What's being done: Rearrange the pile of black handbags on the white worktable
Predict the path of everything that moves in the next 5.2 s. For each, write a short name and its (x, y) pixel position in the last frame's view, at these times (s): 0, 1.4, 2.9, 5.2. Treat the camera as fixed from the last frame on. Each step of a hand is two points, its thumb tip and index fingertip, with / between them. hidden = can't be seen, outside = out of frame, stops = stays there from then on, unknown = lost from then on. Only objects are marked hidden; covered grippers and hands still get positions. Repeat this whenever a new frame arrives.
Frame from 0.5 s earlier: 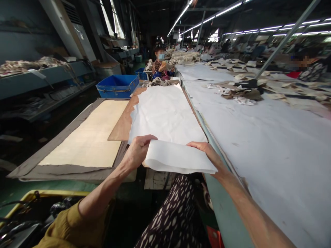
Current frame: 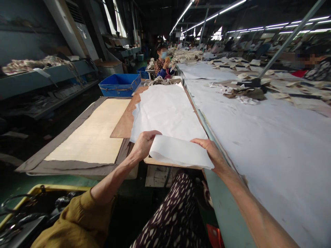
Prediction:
folded white sheet: (181, 152) (168, 172) (177, 169) hidden
left hand: (158, 140)/(162, 140) (151, 154)/(155, 156) (171, 168)/(171, 160) unknown

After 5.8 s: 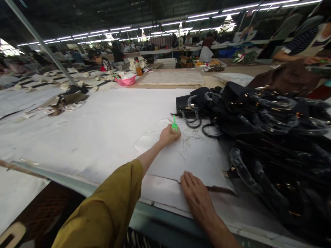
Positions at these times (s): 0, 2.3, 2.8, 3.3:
glue bottle with green nozzle: (175, 130) (167, 152) stops
stack of black handbags: (284, 187) (293, 180) outside (255, 78)
right hand: (188, 185)/(181, 176) outside unknown

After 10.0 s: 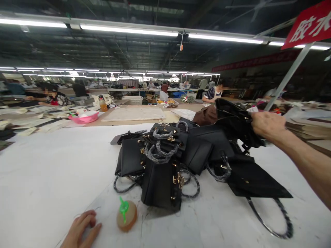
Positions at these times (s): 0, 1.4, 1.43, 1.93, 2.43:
black handbag with wrapped handles: (237, 123) (160, 119) (160, 119) (158, 121) (146, 132)
left hand: (99, 223)/(95, 226) (87, 234)/(87, 235) (87, 234)/(86, 235) (87, 230)/(88, 233) (90, 228)/(91, 229)
right hand: (255, 121)/(254, 121) (142, 139)/(141, 136) (141, 139)/(140, 136) (138, 154)/(141, 149) (135, 162)/(142, 160)

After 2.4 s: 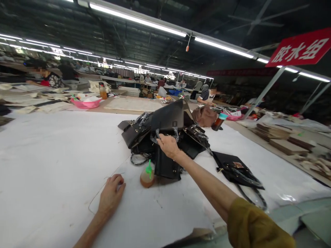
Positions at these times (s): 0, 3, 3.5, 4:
black handbag with wrapped handles: (168, 118) (172, 129) stops
right hand: (158, 139)/(162, 138) (249, 191)/(246, 181) unknown

